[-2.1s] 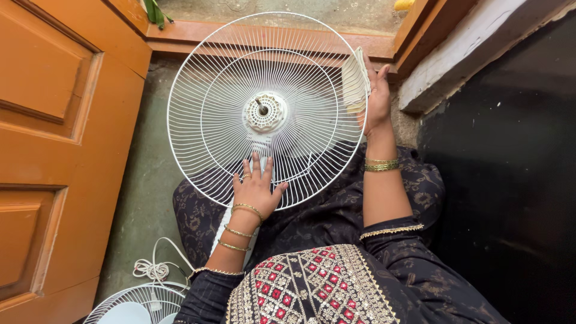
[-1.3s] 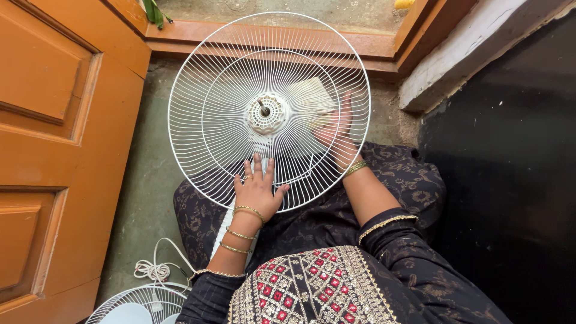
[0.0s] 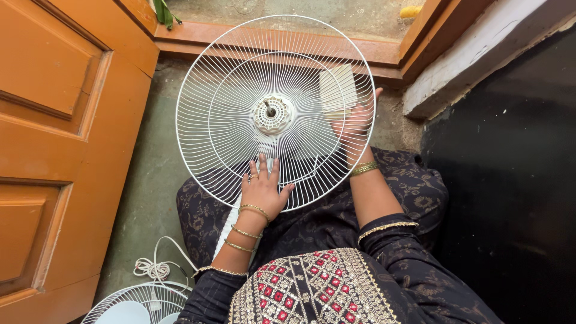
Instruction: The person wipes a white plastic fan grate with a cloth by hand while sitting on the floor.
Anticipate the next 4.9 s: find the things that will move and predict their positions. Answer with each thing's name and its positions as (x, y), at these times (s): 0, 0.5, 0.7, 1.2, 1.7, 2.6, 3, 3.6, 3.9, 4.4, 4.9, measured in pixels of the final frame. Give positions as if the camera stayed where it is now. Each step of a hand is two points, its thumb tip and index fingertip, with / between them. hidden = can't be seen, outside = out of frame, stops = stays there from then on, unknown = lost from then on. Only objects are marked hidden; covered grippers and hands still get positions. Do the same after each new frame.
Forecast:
cream cleaning cloth: (337, 92) (353, 84) (356, 81) (365, 76) (355, 85) (313, 101) (335, 88) (360, 77) (357, 85) (334, 97) (313, 109)
right hand: (381, 90)/(340, 78) (399, 84)/(353, 72) (398, 80)/(359, 65) (355, 78)/(367, 63) (399, 77)/(357, 67) (359, 95)/(316, 91) (381, 88)/(340, 80) (405, 74)/(367, 55) (404, 80)/(362, 66) (372, 102)/(333, 91) (353, 108)/(315, 100)

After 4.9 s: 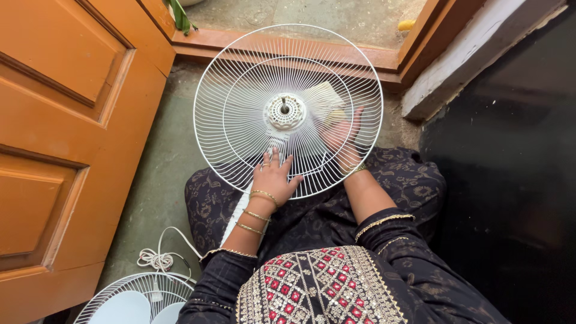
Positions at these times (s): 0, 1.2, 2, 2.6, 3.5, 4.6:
cream cleaning cloth: (324, 104) (350, 92) (372, 85) (345, 96) (340, 94) (371, 78)
right hand: (363, 104)/(326, 97) (391, 97)/(352, 84) (391, 92)/(375, 84) (372, 102)/(344, 94) (376, 105)/(343, 96) (408, 87)/(380, 73)

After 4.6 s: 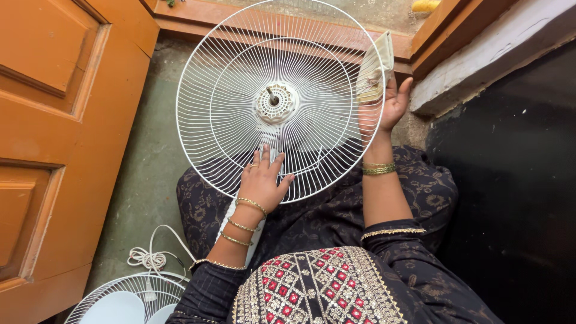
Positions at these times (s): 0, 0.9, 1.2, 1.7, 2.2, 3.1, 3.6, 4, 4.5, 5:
white fan body with wire grate: (275, 103) (278, 104) (281, 107) (282, 105) (274, 103) (261, 100) (263, 100) (269, 102) (280, 104) (281, 104)
cream cleaning cloth: (374, 68) (327, 92) (321, 105) (325, 119) (321, 111) (337, 106) (352, 104) (363, 97) (378, 92) (369, 93)
left hand: (292, 176)/(280, 153) (294, 178)/(282, 155) (295, 180)/(283, 157) (295, 179)/(283, 156) (287, 175)/(277, 153) (278, 169)/(269, 148) (284, 171)/(272, 148) (290, 174)/(276, 150) (299, 180)/(284, 155) (299, 180)/(284, 154)
right hand: (414, 80)/(385, 64) (355, 93)/(330, 89) (346, 102)/(319, 98) (346, 110)/(315, 103) (356, 110)/(320, 98) (368, 105)/(338, 96) (370, 104)/(372, 76) (386, 93)/(381, 67) (402, 80)/(388, 61) (382, 91)/(372, 81)

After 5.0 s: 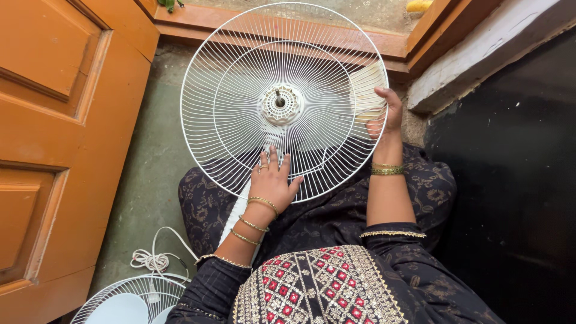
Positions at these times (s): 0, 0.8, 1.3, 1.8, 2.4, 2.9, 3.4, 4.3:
cream cleaning cloth: (367, 91) (379, 89) (364, 92) (379, 82) (360, 81) (378, 75) (357, 85) (363, 89)
right hand: (379, 89)/(369, 79) (379, 96)/(381, 75) (383, 93)/(368, 80) (378, 97)/(383, 59) (384, 81)/(363, 70) (381, 85)/(379, 49) (378, 83)/(360, 73) (378, 80)/(364, 77)

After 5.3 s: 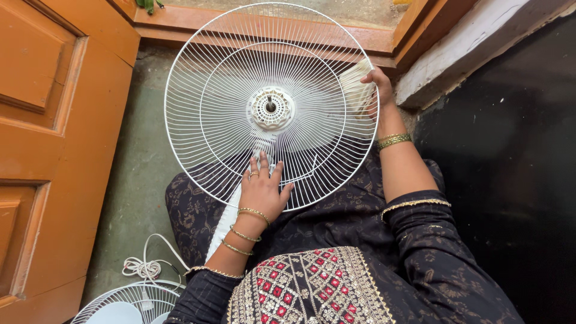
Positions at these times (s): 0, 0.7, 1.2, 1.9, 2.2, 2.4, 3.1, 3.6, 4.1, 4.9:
white fan body with wire grate: (271, 109) (271, 109) (271, 109) (272, 110) (272, 109) (272, 110) (264, 117) (264, 123) (270, 127) (255, 116)
cream cleaning cloth: (356, 86) (363, 81) (360, 84) (322, 110) (320, 114) (325, 115) (347, 107) (355, 112) (370, 121) (350, 151)
left hand: (291, 185)/(279, 161) (291, 185)/(279, 161) (291, 186)/(278, 162) (292, 186)/(279, 162) (291, 186)/(279, 162) (290, 186)/(279, 162) (262, 207)/(249, 180) (249, 259)/(219, 228) (214, 250)/(196, 215) (157, 200)/(144, 167)
right hand: (366, 79)/(358, 65) (367, 78)/(374, 57) (381, 64)/(369, 63) (341, 79)/(317, 90) (339, 82)/(313, 93) (340, 82)/(313, 94) (374, 77)/(347, 89) (374, 84)/(356, 88) (371, 110)/(372, 105) (351, 139)/(343, 124)

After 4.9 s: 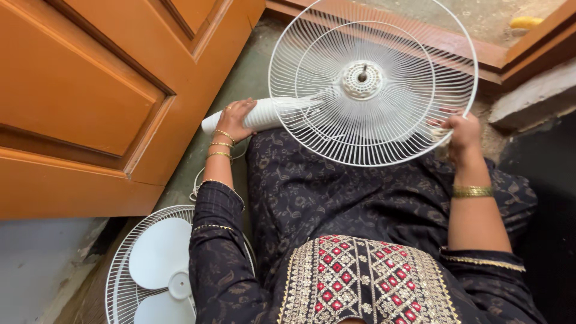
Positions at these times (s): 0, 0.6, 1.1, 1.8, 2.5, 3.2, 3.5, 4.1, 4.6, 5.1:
white fan body with wire grate: (362, 80) (358, 87) (363, 87) (367, 92) (370, 90) (364, 89) (364, 90) (367, 90) (368, 88) (372, 82)
cream cleaning cloth: (441, 138) (427, 151) (432, 155) (430, 160) (427, 159) (421, 161) (416, 164) stops
left hand: (254, 133)/(256, 101) (262, 125)/(252, 104) (290, 119)/(286, 107) (290, 115)/(287, 105) (301, 120)/(282, 107) (365, 203)/(352, 187) (359, 194)/(369, 173) (374, 192)/(392, 161) (402, 207)/(414, 186) (384, 145)/(389, 127)
right hand: (447, 125)/(442, 111) (437, 133)/(433, 118) (442, 135)/(435, 123) (442, 141)/(438, 132) (443, 134)/(436, 128) (438, 137)/(434, 130) (434, 138)/(430, 129) (435, 137)/(434, 131) (434, 138)/(434, 133) (434, 136)/(427, 133)

